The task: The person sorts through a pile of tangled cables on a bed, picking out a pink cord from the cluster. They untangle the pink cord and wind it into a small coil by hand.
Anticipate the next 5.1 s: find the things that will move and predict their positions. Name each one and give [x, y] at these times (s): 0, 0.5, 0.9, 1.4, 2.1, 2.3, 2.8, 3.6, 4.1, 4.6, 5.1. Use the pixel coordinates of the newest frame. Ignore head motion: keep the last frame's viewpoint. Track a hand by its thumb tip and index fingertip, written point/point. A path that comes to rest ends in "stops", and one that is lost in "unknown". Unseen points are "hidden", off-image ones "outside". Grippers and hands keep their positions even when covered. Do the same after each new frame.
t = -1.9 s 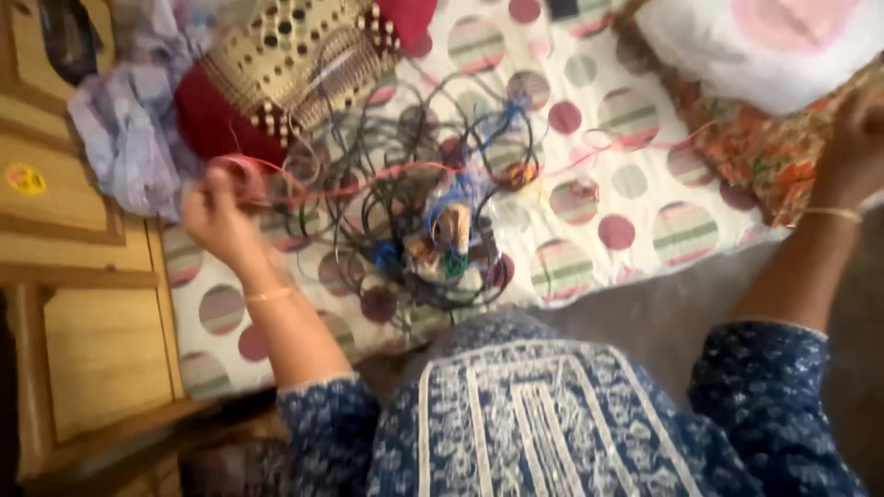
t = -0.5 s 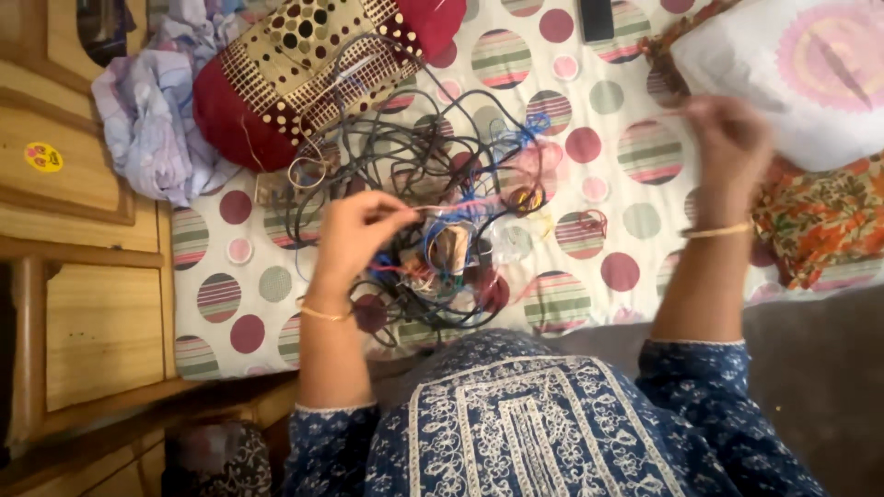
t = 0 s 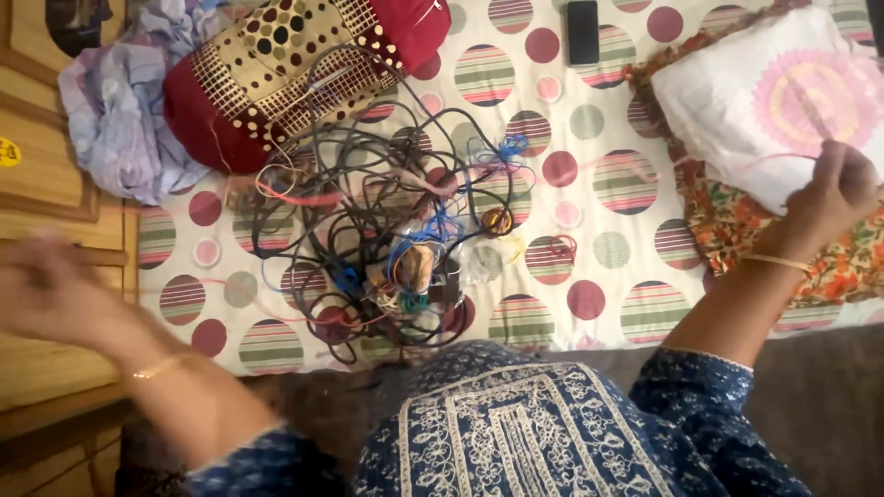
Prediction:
pink cord: [421, 184] [424, 149] [509, 189] [515, 176] [533, 207] [511, 204] [511, 219] [559, 192] [521, 213] [576, 180] [536, 240]
left hand: [41, 221]/[43, 237] [214, 53]/outside [520, 205]/[514, 142] [491, 179]/[499, 171] [510, 232]/[504, 229] [503, 226]/[498, 223] [509, 209]/[493, 195] [517, 236]/[518, 224] [509, 167]/[511, 175] [536, 230]/[532, 237] [511, 208]/[513, 213]
right hand: [834, 142]/[832, 148] [635, 146]/[625, 142] [549, 170]/[540, 161] [557, 209]/[544, 232] [573, 155]/[551, 147] [535, 185]/[516, 177] [522, 226]/[502, 239] [568, 172]/[566, 173] [540, 223]/[511, 239] [574, 184]/[566, 160] [553, 236]/[517, 254]

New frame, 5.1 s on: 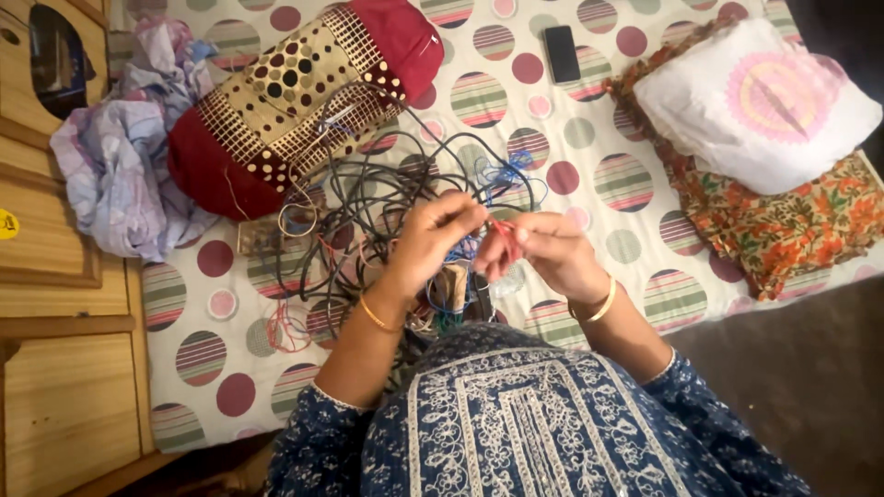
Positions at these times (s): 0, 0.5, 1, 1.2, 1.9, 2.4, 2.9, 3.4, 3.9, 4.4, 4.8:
pink cord: [506, 239] [548, 161] [494, 234] [525, 212] [487, 237] [531, 199] [504, 214] [507, 242] [530, 170] [486, 240] [497, 229]
left hand: [479, 215]/[482, 219] [510, 244]/[504, 244] [473, 201]/[478, 207] [494, 219]/[512, 223] [481, 217]/[473, 226] [506, 223]/[512, 233] [492, 224]/[472, 234] [483, 205]/[494, 231] [503, 221]/[500, 227] [487, 248]/[463, 235] [476, 215]/[481, 229]
right hand: [520, 230]/[490, 252] [548, 168]/[537, 142] [507, 231]/[479, 246] [545, 207]/[505, 206] [497, 239]/[480, 245] [553, 197]/[515, 183] [512, 232]/[498, 222] [536, 252]/[490, 241] [595, 185]/[522, 144] [506, 234]/[488, 245] [555, 203]/[487, 225]

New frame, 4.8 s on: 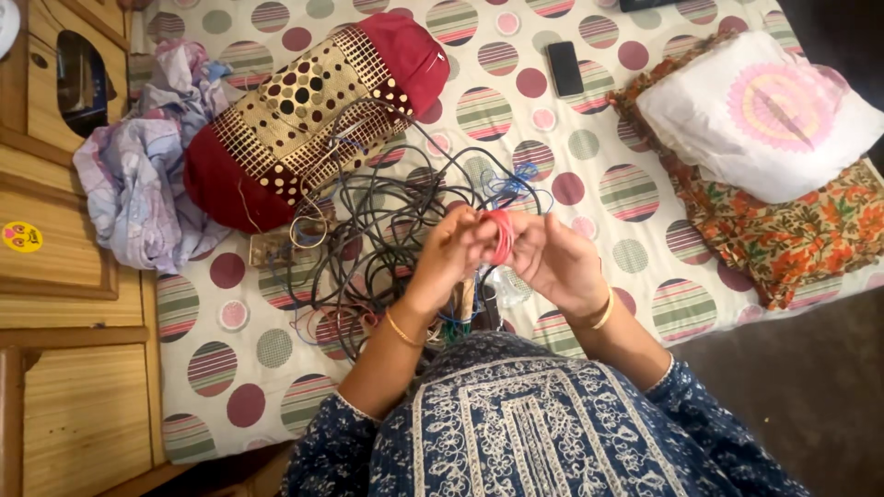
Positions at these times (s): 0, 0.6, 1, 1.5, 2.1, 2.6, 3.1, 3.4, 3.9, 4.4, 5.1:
pink cord: [499, 236] [487, 222] [548, 206] [495, 222] [505, 266] [516, 246] [575, 173] [480, 251] [532, 207] [505, 248] [612, 155]
left hand: [479, 222]/[484, 237] [487, 237]/[481, 233] [503, 235]/[505, 238] [497, 244]/[488, 240] [490, 230]/[498, 248] [497, 253]/[509, 226] [499, 245]/[505, 245] [482, 242]/[473, 239] [500, 245]/[495, 260] [478, 231]/[474, 227] [513, 291]/[512, 286]
right hand: [554, 209]/[489, 232] [503, 237]/[488, 220] [633, 192]/[527, 218] [500, 252]/[493, 229] [609, 237]/[494, 284] [613, 225]/[497, 253] [577, 214]/[552, 160] [521, 265]/[483, 240] [610, 225]/[516, 187] [518, 238]/[506, 249] [676, 200]/[600, 130]

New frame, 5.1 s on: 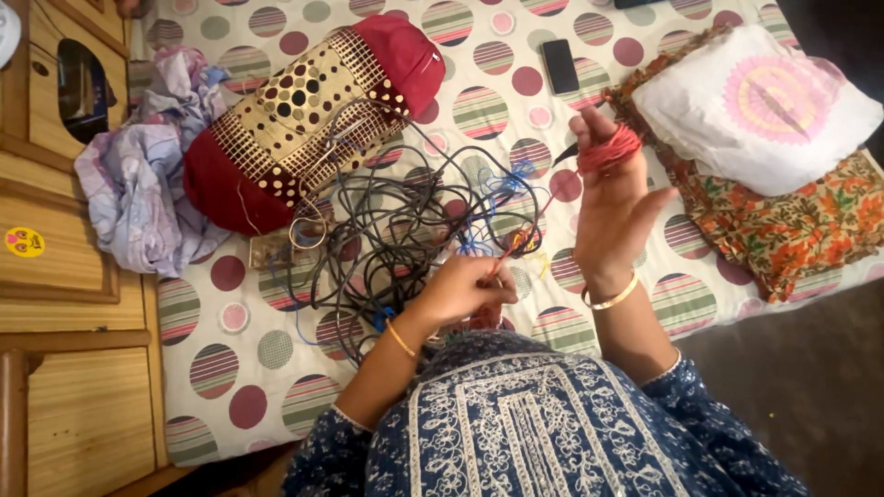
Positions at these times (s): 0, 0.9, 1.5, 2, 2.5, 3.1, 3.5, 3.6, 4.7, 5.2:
pink cord: [608, 149] [517, 232] [558, 154] [505, 258] [512, 184] [498, 264] [538, 189] [540, 190] [559, 175] [511, 243]
left hand: [512, 289]/[510, 284] [439, 223]/[445, 216] [457, 249]/[456, 243] [434, 216]/[429, 211] [479, 269]/[490, 243] [453, 244]/[456, 233] [482, 244]/[479, 239] [481, 243]/[482, 243] [426, 247]/[435, 183] [379, 165]/[427, 125]
right hand: [673, 194]/[596, 124] [614, 193]/[501, 248] [549, 177]/[544, 153] [529, 212]/[499, 262] [504, 210]/[492, 179] [568, 220]/[489, 281] [657, 184]/[525, 173] [658, 185]/[530, 165] [594, 161]/[555, 157] [549, 203]/[502, 262]

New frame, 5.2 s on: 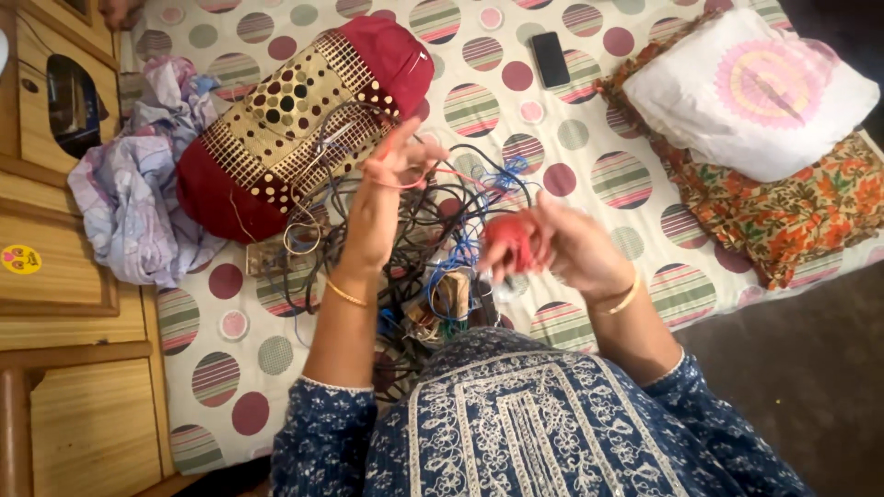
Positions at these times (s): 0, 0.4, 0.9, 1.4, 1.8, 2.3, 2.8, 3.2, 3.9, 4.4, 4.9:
pink cord: [508, 240] [561, 184] [583, 169] [631, 150] [635, 152] [554, 181] [560, 154] [492, 274] [487, 277] [505, 237] [520, 214]
left hand: [371, 166]/[420, 124] [369, 185]/[414, 144] [368, 196]/[387, 231] [440, 242]/[438, 263] [418, 240]/[425, 267] [399, 267]/[391, 270] [477, 265]/[477, 259] [459, 240]/[461, 233] [458, 234]/[450, 233] [484, 273]/[500, 245] [386, 212]/[420, 197]
right hand: [545, 198]/[500, 259] [593, 152]/[565, 168] [609, 153]/[594, 141] [657, 143]/[652, 120] [670, 140]/[665, 125] [560, 179]/[555, 174] [612, 193]/[522, 191] [529, 248]/[489, 270] [478, 260]/[479, 271] [517, 220]/[497, 247] [544, 177]/[515, 204]

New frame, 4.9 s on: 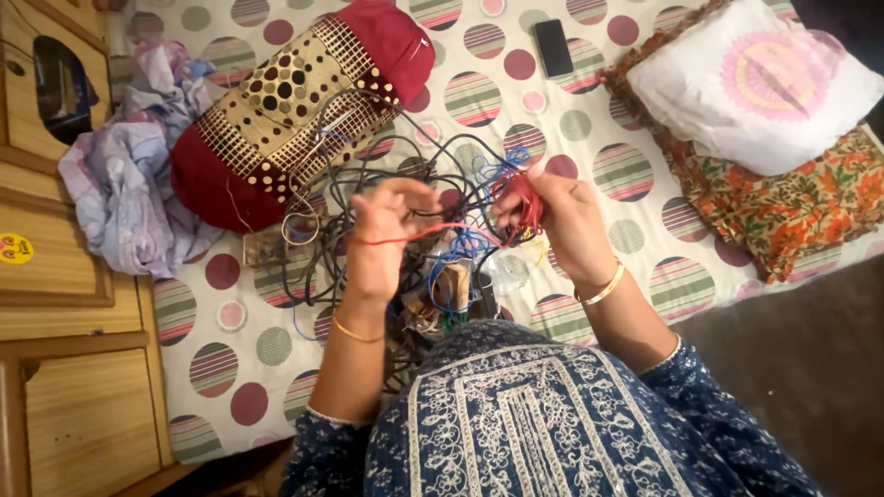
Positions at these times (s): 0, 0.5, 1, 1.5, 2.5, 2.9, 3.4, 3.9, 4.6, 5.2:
pink cord: [518, 204] [509, 215] [524, 181] [516, 169] [519, 177] [510, 201] [511, 240] [482, 225] [451, 233] [429, 222]
left hand: [381, 202]/[415, 187] [507, 271]/[512, 225] [480, 240]/[487, 234] [453, 241]/[458, 236] [478, 233]/[477, 225] [496, 242]/[482, 227] [518, 266]/[510, 207] [483, 236]/[484, 206] [458, 218]/[447, 211] [430, 216]/[425, 216]
right hand: [542, 167]/[513, 194] [515, 182]/[498, 216] [558, 153]/[519, 162] [533, 177]/[509, 169] [524, 181]/[498, 163] [521, 193]/[514, 205] [512, 189]/[499, 238] [503, 204]/[490, 217] [474, 211]/[469, 205] [519, 170]/[520, 171]

